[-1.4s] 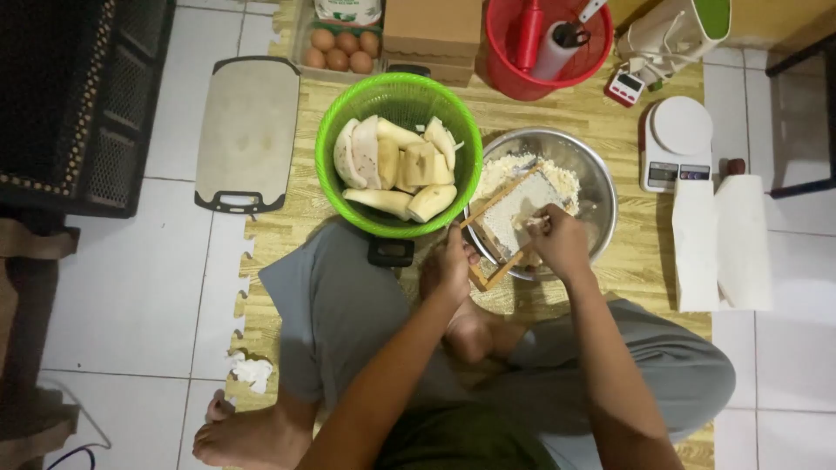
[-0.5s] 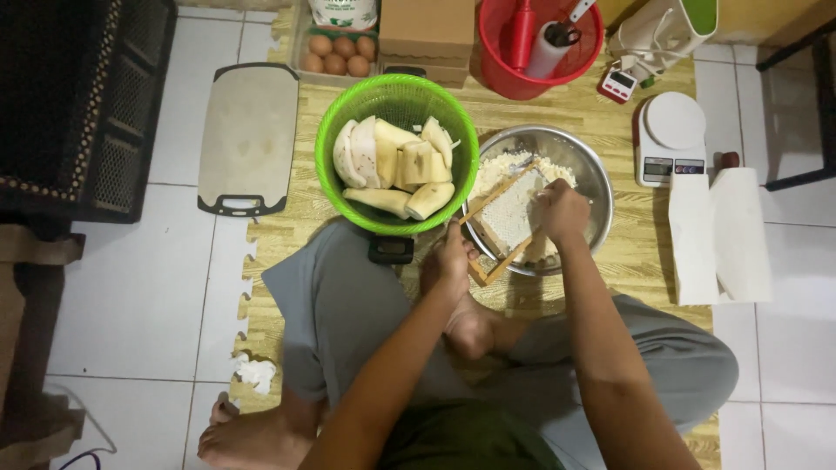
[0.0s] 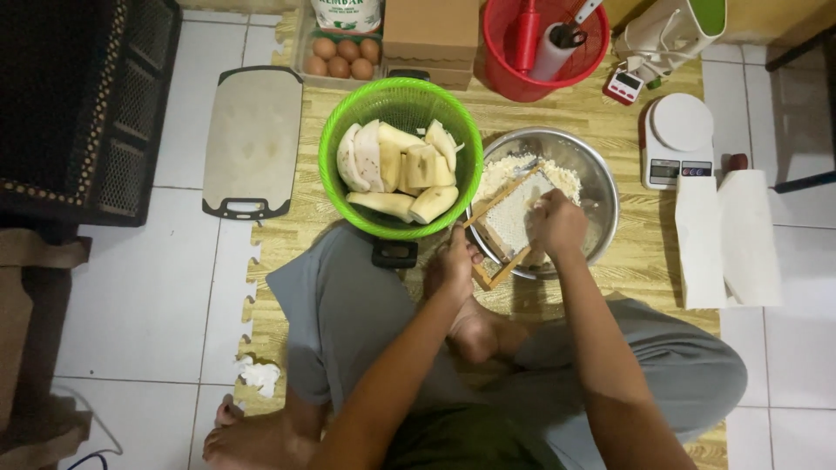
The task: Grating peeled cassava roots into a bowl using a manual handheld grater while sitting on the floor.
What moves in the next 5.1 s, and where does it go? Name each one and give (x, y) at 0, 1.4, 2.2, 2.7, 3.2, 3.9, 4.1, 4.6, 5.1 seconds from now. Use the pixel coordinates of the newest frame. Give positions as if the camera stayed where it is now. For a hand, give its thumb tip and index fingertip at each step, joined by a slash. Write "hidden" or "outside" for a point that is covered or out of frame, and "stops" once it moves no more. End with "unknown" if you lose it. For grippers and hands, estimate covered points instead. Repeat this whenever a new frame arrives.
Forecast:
small peeled cassava piece: (537, 202) (535, 213) (538, 216) (542, 206) (523, 226) (524, 224) (523, 225) (531, 212) (534, 222)
right hand: (542, 205)/(546, 202) (535, 217)/(543, 213) (539, 222)/(542, 213) (550, 212)/(551, 202) (524, 235)/(526, 223) (526, 233)/(527, 222) (526, 235)/(526, 221) (535, 219)/(537, 209) (536, 230)/(533, 219)

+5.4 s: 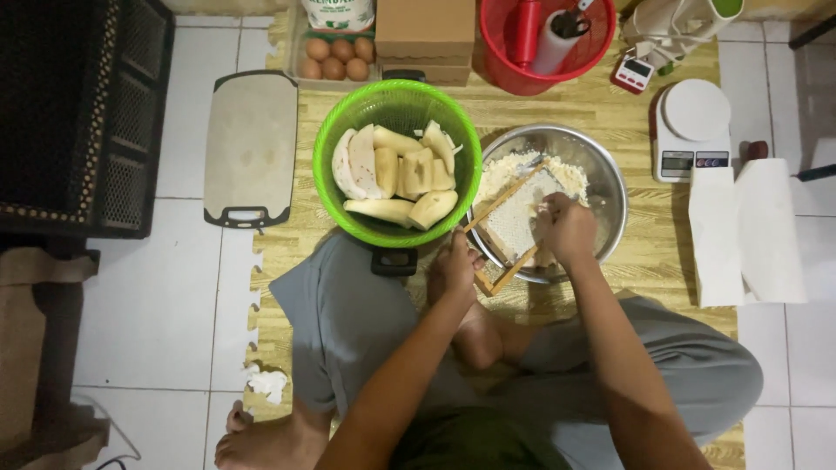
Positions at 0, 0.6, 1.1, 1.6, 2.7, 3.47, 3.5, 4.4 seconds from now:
small peeled cassava piece: (541, 209) (539, 218) (561, 191) (547, 215) (565, 192) (528, 218) (528, 219) (538, 216)
right hand: (546, 215)/(548, 204) (538, 226)/(539, 215) (564, 196)/(571, 190) (551, 222)/(554, 209) (569, 197)/(571, 192) (534, 227)/(536, 217) (534, 225)/(536, 216) (546, 220)/(546, 209)

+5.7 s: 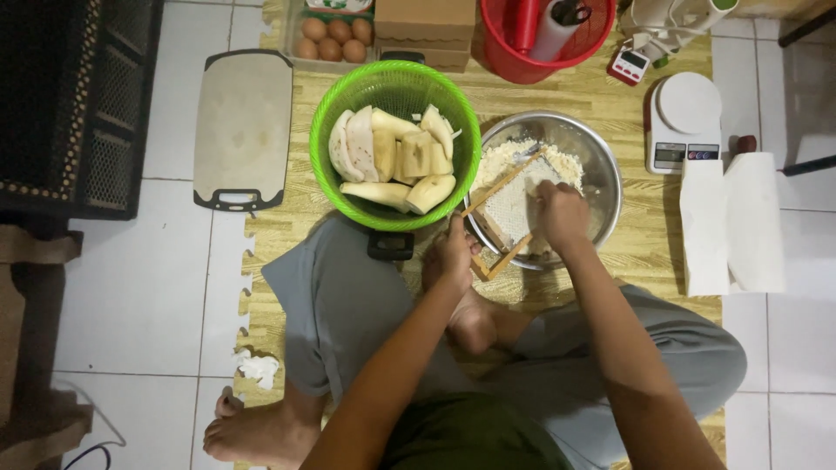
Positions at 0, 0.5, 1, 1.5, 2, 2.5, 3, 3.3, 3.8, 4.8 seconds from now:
small peeled cassava piece: (534, 193) (527, 205) (528, 208) (525, 198) (546, 187) (550, 186) (531, 204) (553, 189) (550, 187) (525, 208)
right hand: (542, 201)/(541, 196) (537, 222)/(533, 202) (535, 215)/(529, 208) (531, 209)/(530, 191) (554, 197)/(556, 187) (557, 196)/(560, 189) (544, 211)/(542, 208) (561, 201)/(565, 191) (561, 198)/(562, 192) (539, 220)/(534, 206)

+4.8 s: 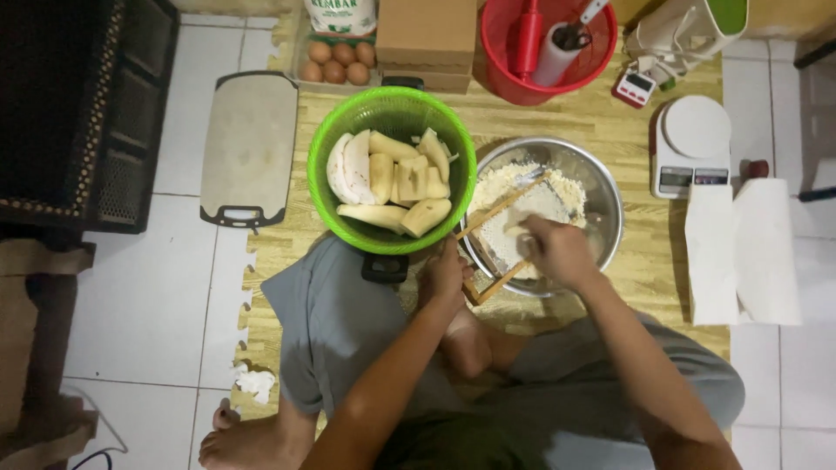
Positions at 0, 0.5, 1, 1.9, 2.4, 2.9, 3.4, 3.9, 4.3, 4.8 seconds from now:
small peeled cassava piece: (517, 231) (534, 223) (511, 248) (545, 214) (513, 229) (502, 229) (528, 208) (559, 207) (572, 220) (569, 239)
right hand: (531, 244)/(526, 229) (540, 230)/(541, 221) (515, 260)/(519, 256) (554, 224)/(556, 215) (525, 249)/(523, 232) (513, 241)/(511, 231) (536, 224)/(537, 209) (562, 218)/(566, 200) (568, 236)/(576, 207) (597, 216)/(564, 231)

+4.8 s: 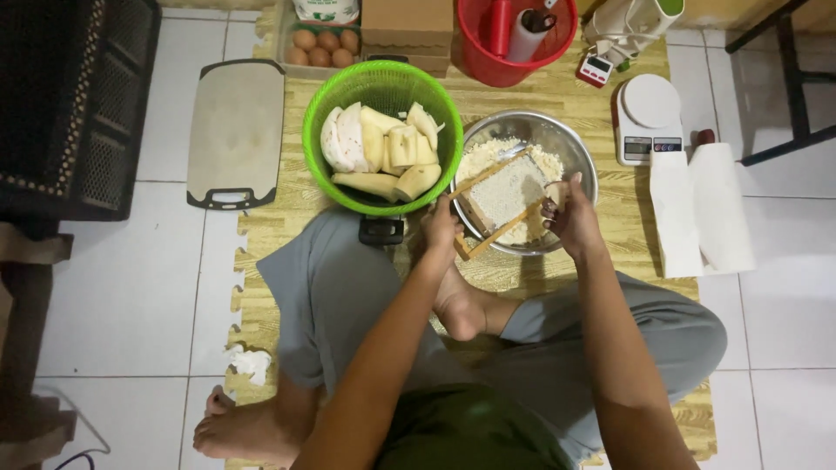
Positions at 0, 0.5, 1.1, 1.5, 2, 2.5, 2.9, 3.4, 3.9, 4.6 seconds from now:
small peeled cassava piece: (555, 193) (558, 197) (537, 200) (516, 199) (518, 194) (524, 187) (501, 196) (526, 177) (535, 181) (524, 187)
right hand: (579, 169)/(549, 188) (562, 184)/(550, 188) (537, 207)/(540, 189) (518, 207)/(517, 191) (518, 201)/(520, 192) (526, 195)/(531, 188) (503, 204)/(505, 198) (529, 187)/(535, 181) (536, 193)/(545, 187) (528, 194)/(534, 189)

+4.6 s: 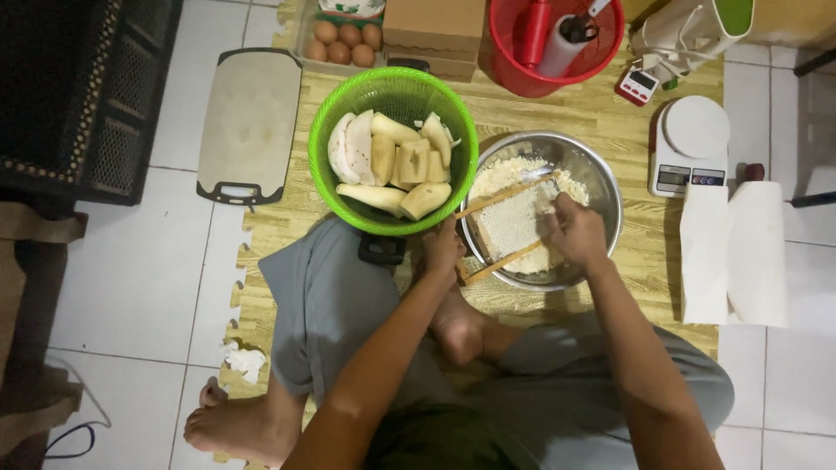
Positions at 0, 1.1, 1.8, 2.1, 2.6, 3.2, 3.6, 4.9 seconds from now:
small peeled cassava piece: (547, 209) (560, 210) (554, 209) (524, 224) (512, 229) (524, 223) (554, 212) (562, 212)
right hand: (550, 217)/(558, 212) (563, 222)/(572, 216) (554, 218)/(562, 212) (525, 231)/(529, 222) (515, 240)/(519, 230) (523, 233)/(526, 220) (556, 224)/(565, 219) (564, 224)/(570, 214)

